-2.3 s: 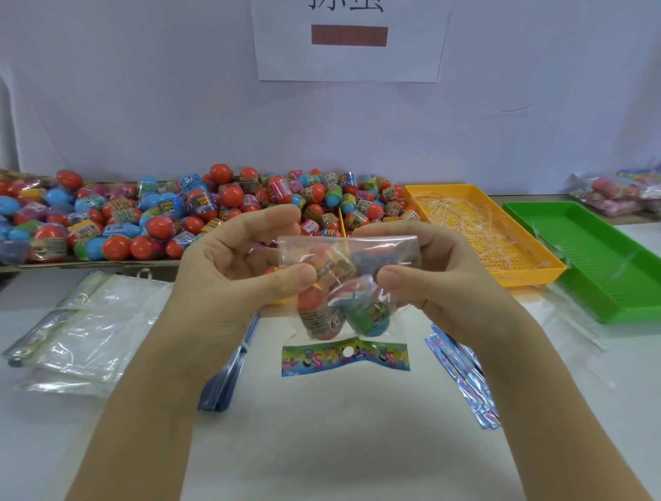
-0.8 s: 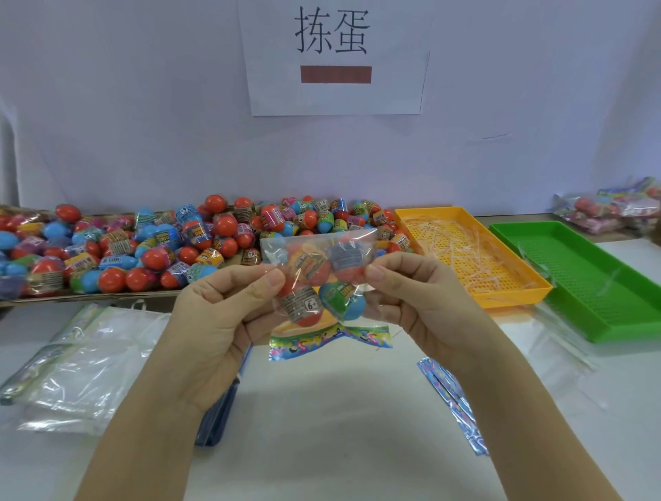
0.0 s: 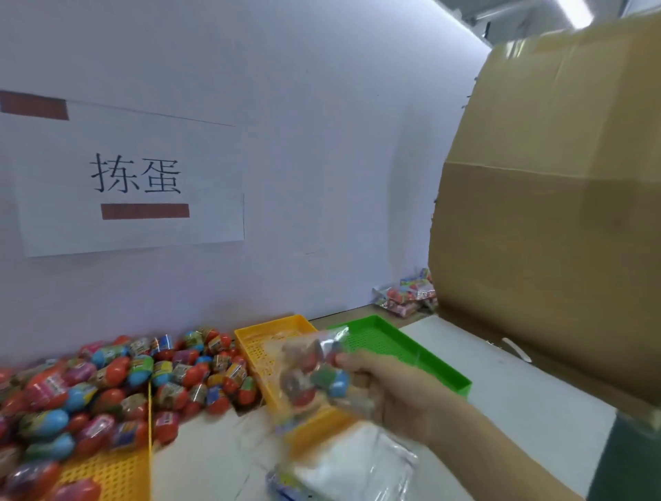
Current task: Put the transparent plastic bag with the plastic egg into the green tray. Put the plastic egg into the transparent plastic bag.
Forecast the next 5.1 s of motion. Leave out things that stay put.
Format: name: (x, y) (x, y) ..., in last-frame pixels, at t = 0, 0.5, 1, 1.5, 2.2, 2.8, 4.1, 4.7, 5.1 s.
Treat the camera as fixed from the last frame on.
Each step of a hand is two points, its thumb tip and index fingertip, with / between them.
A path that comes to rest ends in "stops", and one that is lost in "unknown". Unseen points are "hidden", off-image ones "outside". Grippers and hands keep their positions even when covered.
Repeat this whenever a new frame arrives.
clear bag with colorful header: hidden (341, 477) (341, 477) (182, 483) outside outside outside outside outside

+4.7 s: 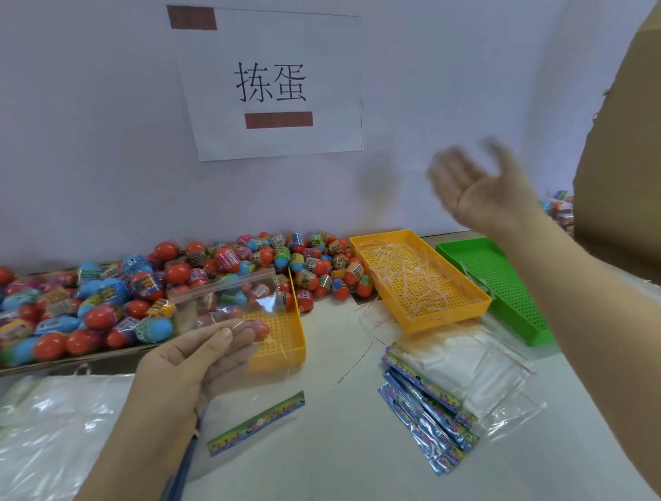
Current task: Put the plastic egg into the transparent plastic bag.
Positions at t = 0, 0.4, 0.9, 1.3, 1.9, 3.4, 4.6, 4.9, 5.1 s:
clear bag with colorful header: (240, 356) (246, 358) (221, 345) (242, 357) (258, 354) (252, 345) (244, 318) (245, 318) (251, 313)
red egg with pink label: (256, 331) (256, 331) (256, 331) (258, 316) (259, 279) (235, 323) (227, 352) (226, 358) (233, 347)
left hand: (229, 339)/(245, 328) (233, 336)/(246, 328) (215, 334)/(223, 324) (236, 343)/(241, 329) (259, 335)/(254, 325) (270, 337)/(248, 291) (230, 328)/(243, 310) (227, 326)/(242, 318) (230, 323)/(244, 306)
right hand: (449, 164)/(423, 179) (436, 179)/(421, 199) (305, 304)/(297, 298) (238, 320)/(252, 323) (257, 276)/(249, 272) (252, 301)/(238, 301) (237, 326)/(234, 326) (234, 358)/(229, 330) (245, 340)/(244, 319)

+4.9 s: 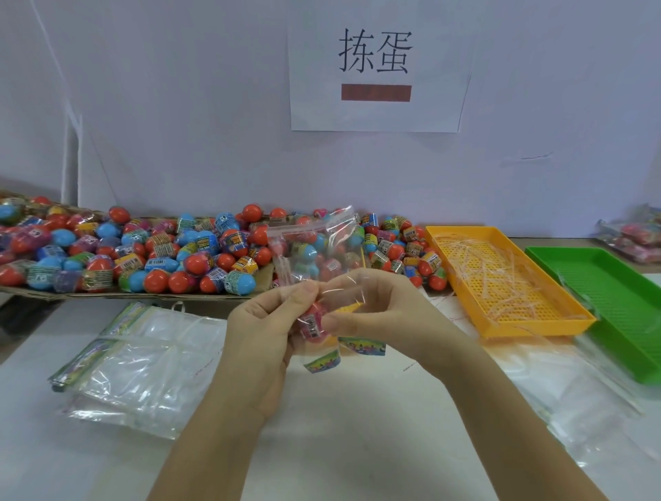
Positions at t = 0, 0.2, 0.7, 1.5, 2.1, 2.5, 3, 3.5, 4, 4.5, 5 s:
clear bag with colorful header: (325, 287) (332, 283) (270, 266) (317, 259) (335, 272) (328, 269) (332, 272) (349, 274) (381, 294) (382, 299) (365, 300)
red egg with pink label: (313, 321) (321, 312) (267, 285) (281, 277) (298, 286) (295, 286) (294, 288) (305, 290) (341, 327) (353, 340) (351, 349)
red egg with pink label: hidden hidden hidden (384, 179) (345, 205) (339, 230) (351, 257) (345, 255) (364, 295) (390, 310) (381, 337)
left hand: (315, 291)/(328, 286) (323, 287)/(329, 275) (267, 274)/(276, 268) (315, 286)/(307, 269) (337, 297)/(322, 273) (338, 297)/(320, 269) (340, 297)/(322, 270) (349, 303)/(342, 281) (366, 320)/(367, 296) (370, 321)/(369, 301) (376, 321)/(375, 300)
right hand: (317, 323)/(313, 296) (328, 307)/(329, 287) (349, 266)/(340, 252) (401, 164)/(399, 159) (346, 189)/(349, 191) (339, 205)/(345, 212) (362, 228)/(343, 242) (360, 280)/(341, 280) (360, 292)/(344, 275) (361, 275)/(359, 274) (368, 278)/(361, 278)

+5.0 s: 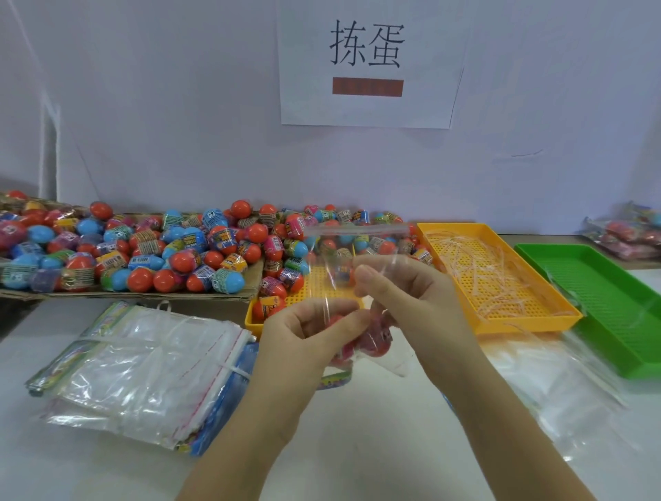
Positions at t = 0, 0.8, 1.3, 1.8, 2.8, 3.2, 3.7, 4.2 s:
clear bag with colorful header: (356, 300) (262, 273) (265, 274) (302, 284) (306, 282) (313, 285) (314, 290) (279, 282)
red egg with pink label: (342, 353) (259, 310) (266, 314) (283, 310) (292, 321) (295, 323) (295, 332) (270, 326)
red egg with pink label: (373, 337) (287, 288) (292, 302) (319, 316) (332, 310) (332, 320) (330, 325) (300, 311)
red egg with blue label: hidden (339, 272) (343, 277) (333, 196) (320, 265) (314, 274) (295, 282) (254, 280)
left hand: (367, 321)/(366, 299) (269, 270)/(275, 267) (282, 280)/(285, 276) (320, 296)/(314, 283) (329, 298)/(315, 257) (329, 300)/(322, 263) (320, 289)/(319, 273) (296, 282)/(292, 272)
right hand: (359, 277)/(352, 276) (321, 321)/(317, 314) (334, 275)/(335, 257) (327, 196)/(338, 169) (344, 269)/(327, 242) (331, 293)/(328, 291) (323, 290)/(325, 298) (337, 258)/(345, 244)

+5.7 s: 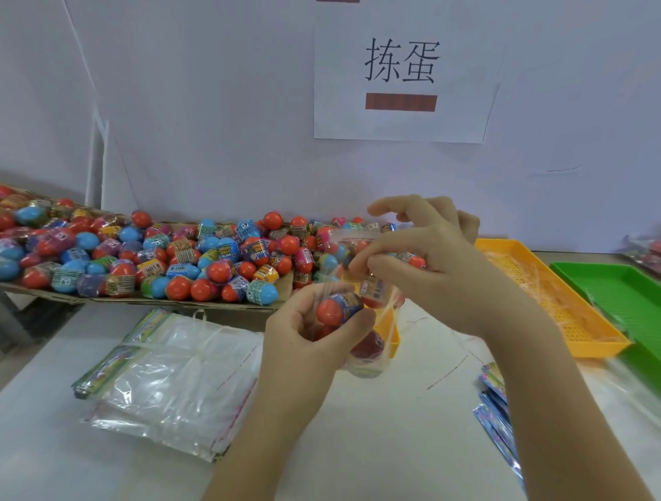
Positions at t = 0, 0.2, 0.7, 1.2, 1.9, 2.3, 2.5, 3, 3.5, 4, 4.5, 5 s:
clear bag with colorful header: (359, 302) (353, 296) (383, 313) (373, 315) (377, 335) (382, 374) (394, 378) (389, 384) (393, 385) (385, 393) (386, 397) (389, 402)
red egg with pink label: hidden hidden (354, 366) (352, 358) (350, 376) (360, 403) hidden hidden hidden hidden hidden (373, 429)
red egg with pink label: (367, 344) (361, 337) (385, 359) (390, 357) (392, 382) (388, 406) (393, 412) (377, 419) (384, 424) (376, 434) (376, 434) (389, 442)
red egg with blue label: (339, 309) (330, 304) (357, 316) (354, 311) (356, 334) (377, 362) (391, 371) (386, 384) (393, 387) (388, 392) stops
red egg with tan label: (376, 286) (367, 277) (399, 318) (398, 321) (403, 340) (403, 372) (414, 375) (402, 382) (409, 386) (400, 392) (401, 389) (410, 396)
left hand: (375, 321)/(363, 291) (367, 317)/(352, 284) (394, 330)/(380, 287) (375, 310)/(370, 292) (331, 290)/(347, 284) (361, 303)/(372, 288) (384, 316)/(388, 291) (397, 333)/(405, 321) (392, 327)/(414, 314) (386, 330)/(392, 315) (388, 327)/(394, 313) (381, 321)/(407, 309)
right hand: (362, 258)/(345, 276) (418, 224)/(414, 176) (379, 293)/(379, 305) (396, 296)/(381, 295) (396, 296)/(388, 293) (378, 299)/(373, 284) (384, 299)/(375, 290) (408, 320)/(401, 325) (432, 292)/(433, 301) (394, 316)/(386, 316) (402, 311)/(394, 318) (400, 316)/(393, 316)

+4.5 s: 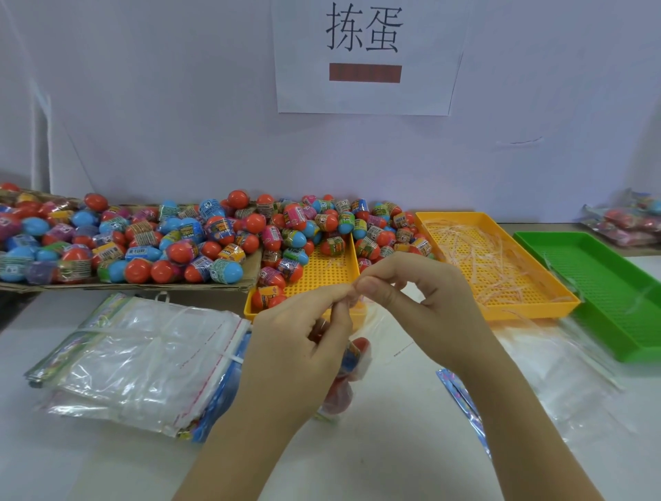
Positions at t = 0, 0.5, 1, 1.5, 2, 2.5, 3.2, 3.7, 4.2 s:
clear bag with colorful header: (346, 362) (348, 365) (347, 363) (344, 366) (348, 367) (351, 368) (349, 368) (350, 366) (355, 372)
red egg with pink label: hidden (333, 392) (331, 393) (330, 393) hidden hidden (323, 403) (328, 408) (334, 414)
red egg with pink label: (337, 397) (347, 402) (337, 400) (342, 402) (336, 406) (338, 407) (355, 406) (340, 406) (356, 412)
red egg with blue label: (348, 357) (348, 357) (352, 362) (346, 361) (352, 369) (353, 374) (352, 363) (352, 367) (361, 371)
red egg with tan label: (360, 353) (367, 358) (359, 351) (362, 356) (361, 357) (361, 358) (375, 362) (360, 353) (373, 357)
left hand: (347, 295)/(354, 281) (341, 290)/(363, 275) (351, 298)/(357, 288) (344, 289)/(361, 278) (353, 303)/(357, 305) (359, 300)/(366, 291) (346, 291)/(350, 285) (352, 295)/(360, 263) (359, 295)/(369, 272)
right hand: (360, 278)/(352, 285) (358, 283)/(352, 284) (366, 287)/(365, 290) (356, 287)/(349, 283) (362, 285)/(361, 285) (371, 277)/(367, 281) (358, 278)/(360, 283) (353, 277)/(356, 278) (369, 270)/(365, 276)

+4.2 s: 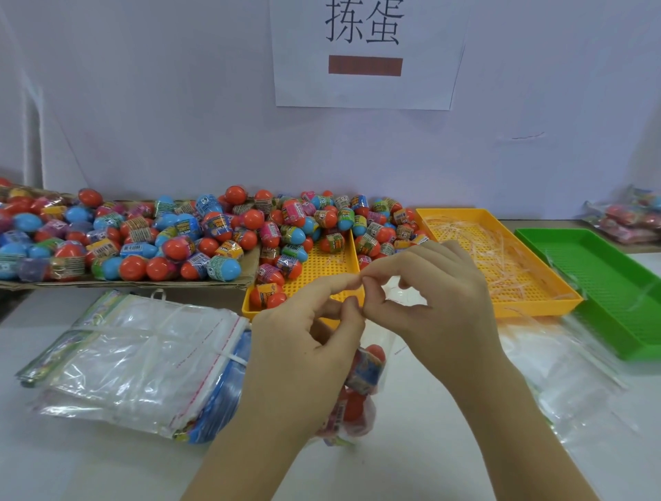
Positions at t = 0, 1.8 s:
right hand: (371, 267)/(367, 274) (556, 255)/(553, 262)

